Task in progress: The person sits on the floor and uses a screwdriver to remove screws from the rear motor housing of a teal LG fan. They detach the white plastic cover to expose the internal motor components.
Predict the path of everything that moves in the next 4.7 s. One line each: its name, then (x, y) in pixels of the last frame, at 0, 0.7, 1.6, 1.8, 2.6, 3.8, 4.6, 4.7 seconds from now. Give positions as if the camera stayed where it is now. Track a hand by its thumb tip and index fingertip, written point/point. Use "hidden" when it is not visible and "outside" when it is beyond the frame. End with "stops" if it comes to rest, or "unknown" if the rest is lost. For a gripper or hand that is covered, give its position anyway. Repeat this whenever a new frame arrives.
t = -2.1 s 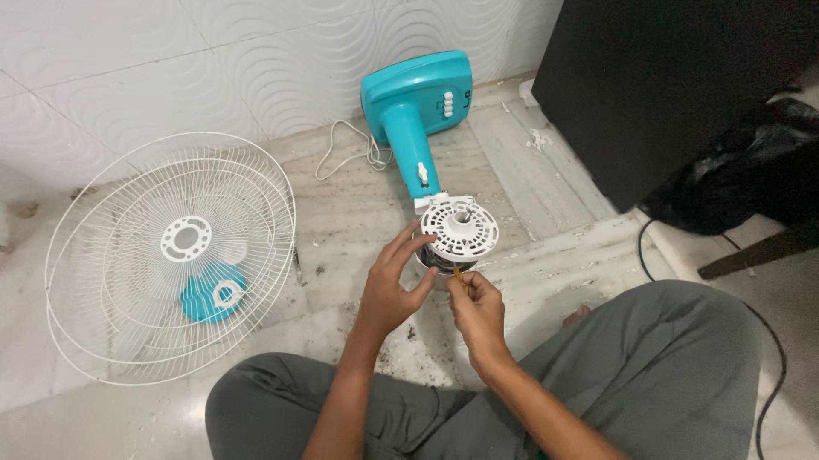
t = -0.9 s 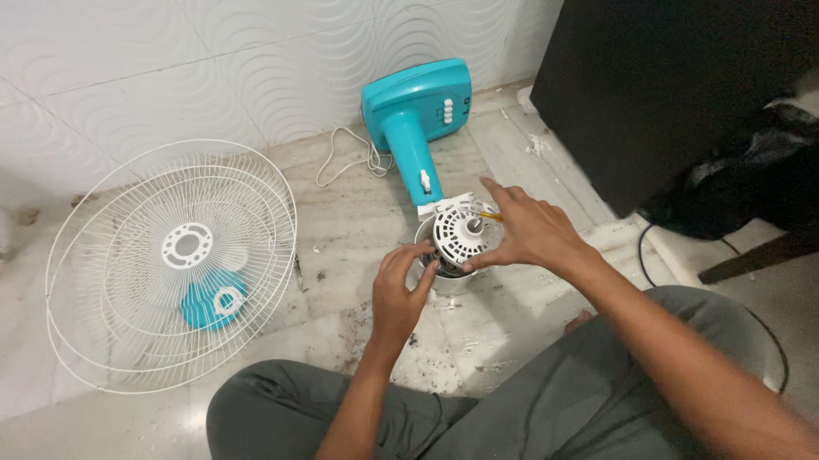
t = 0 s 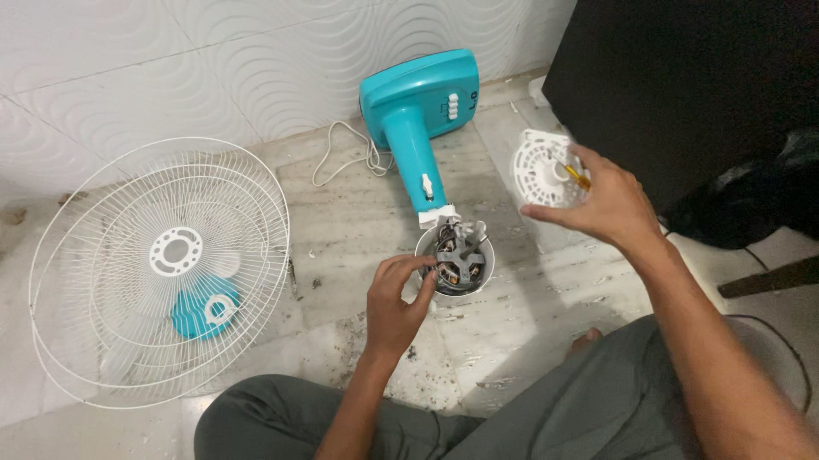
teal LG fan body with motor: (415, 153) (415, 153) (420, 163) (442, 164) (448, 175) (479, 183) (492, 199) (498, 200)
white perforated motor cover: (548, 171) (567, 197) (579, 208) (579, 208) (579, 208) (579, 208) hidden hidden
yellow-handled screwdriver: (576, 176) (578, 191) (458, 213) (463, 212) (469, 199) (498, 192) (505, 210) (516, 209)
white wing knob bolt: (427, 185) (427, 185) (427, 191) (440, 194) (442, 207) (447, 206) (438, 216) (449, 215)
left hand: (434, 275)/(430, 260) (452, 291)/(439, 272) (467, 303)/(416, 243) (454, 313)/(414, 246) (479, 315)/(416, 260) (436, 294)/(350, 249) (392, 279)/(326, 232) (401, 278)/(339, 231)
right hand: (529, 221)/(575, 154) (555, 227)/(590, 185) (449, 184)/(431, 207) (450, 186)/(442, 210) (448, 197)/(446, 209) (484, 173)/(478, 190) (488, 196)/(476, 212) (498, 196)/(485, 211)

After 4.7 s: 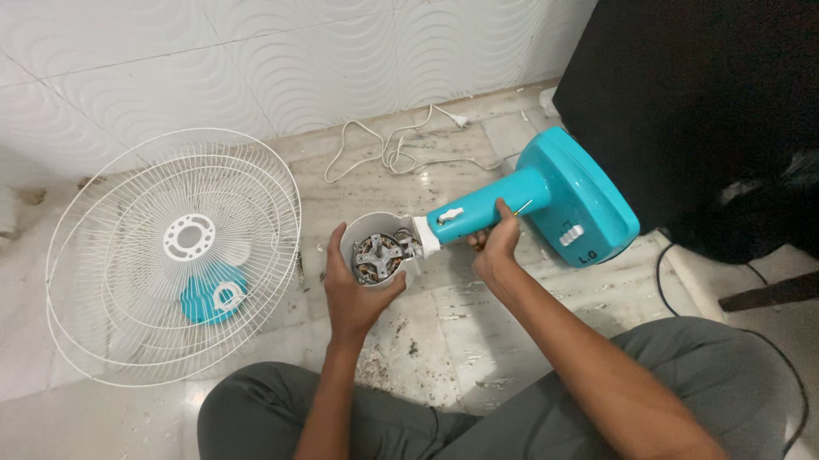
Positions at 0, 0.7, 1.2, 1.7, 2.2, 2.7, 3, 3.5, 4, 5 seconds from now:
teal LG fan body with motor: (499, 202) (514, 203) (510, 196) (510, 196) (510, 196) (510, 196) (510, 196) (512, 194) (507, 197) (516, 192)
yellow-handled screwdriver: (518, 212) (509, 202) (478, 209) (461, 214) (458, 211) (457, 213) (457, 211) (464, 212) (472, 271) (474, 313)
left hand: (400, 273)/(342, 224) (418, 275)/(363, 248) (453, 289)/(450, 284) (450, 288)/(444, 278) (453, 291)/(442, 282) (454, 292)/(442, 282) (454, 290)/(442, 281) (409, 257)/(382, 238) (401, 250)/(402, 239) (404, 253)/(401, 243)
right hand: (501, 199)/(488, 213) (484, 212)/(489, 205) (450, 220)/(476, 218) (440, 219)/(473, 217) (444, 218)/(472, 216) (446, 221)/(471, 212) (451, 222)/(470, 207) (448, 226)/(466, 203) (490, 277)/(474, 267) (454, 222)/(466, 204)

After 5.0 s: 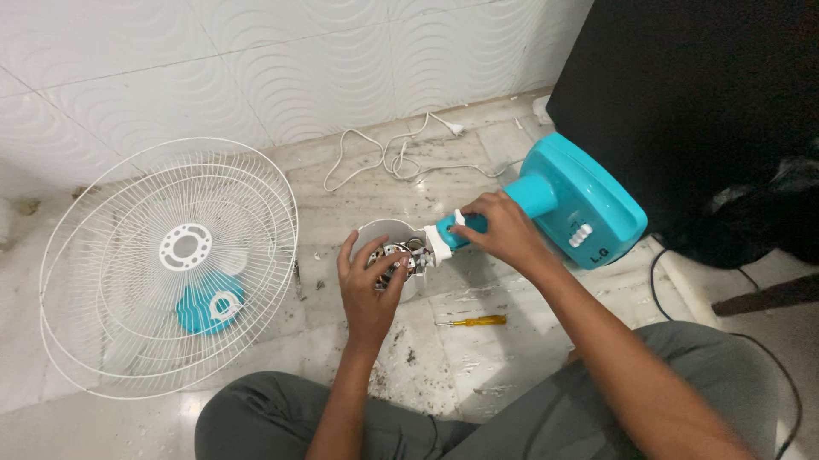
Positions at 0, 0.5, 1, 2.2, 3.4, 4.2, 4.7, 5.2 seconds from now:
right hand: (454, 232)/(465, 213) (458, 231)/(461, 219) (468, 227)/(454, 217) (471, 222)/(454, 219) (454, 219)/(470, 201) (471, 230)/(452, 226) (454, 230)/(463, 209) (475, 232)/(456, 225)

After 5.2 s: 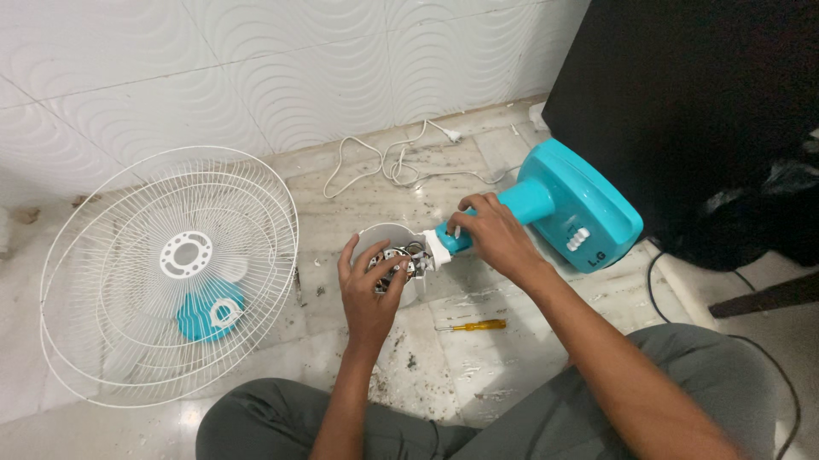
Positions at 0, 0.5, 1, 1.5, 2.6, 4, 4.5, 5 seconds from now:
right hand: (473, 236)/(453, 230) (453, 228)/(467, 212) (465, 233)/(449, 230) (459, 242)/(461, 206) (462, 234)/(458, 218) (466, 228)/(448, 210) (457, 240)/(459, 218) (465, 224)/(447, 209)

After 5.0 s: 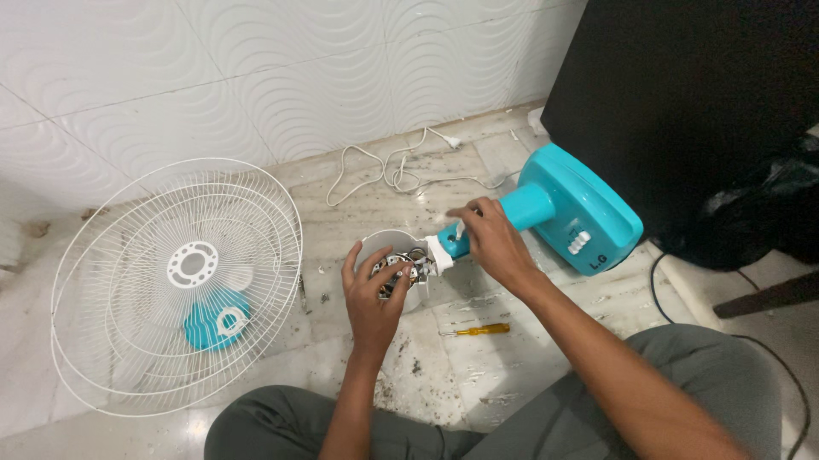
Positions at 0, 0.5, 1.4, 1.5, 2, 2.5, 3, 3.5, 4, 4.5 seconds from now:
right hand: (468, 228)/(450, 214) (464, 242)/(463, 218) (464, 244)/(466, 217) (468, 244)/(458, 221) (474, 236)/(449, 229) (462, 241)/(463, 224) (462, 222)/(458, 203) (470, 241)/(466, 226) (455, 237)/(483, 219) (463, 237)/(465, 225)

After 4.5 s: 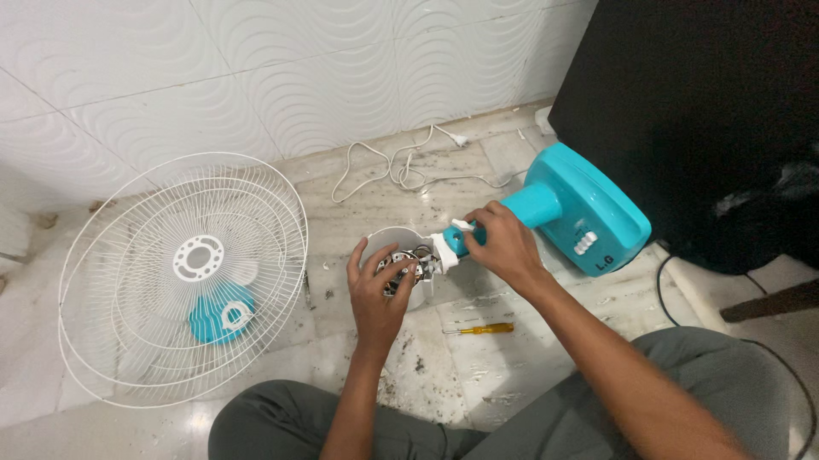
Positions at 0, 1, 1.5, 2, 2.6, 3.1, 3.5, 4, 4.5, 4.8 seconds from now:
white wing knob bolt: (462, 225) (424, 265) (400, 265) (339, 274) (347, 281) stops
stacked white wire fan grilles: (191, 268) (191, 268) (191, 268) (191, 268) (186, 270) (158, 269) (147, 263) stops
left hand: (413, 271)/(411, 261) (420, 281)/(414, 266) (383, 282)/(378, 271) (331, 281)/(323, 277) (330, 299)/(308, 297) (293, 304)/(252, 305) (264, 298)/(231, 299) (328, 298)/(302, 291) (332, 294)/(324, 286) (317, 290)/(314, 285)
right hand: (466, 235)/(469, 223) (440, 265)/(441, 270) (431, 278)/(420, 277) (440, 265)/(426, 273) (443, 260)/(428, 267) (453, 257)/(437, 264) (460, 252)/(444, 258) stops

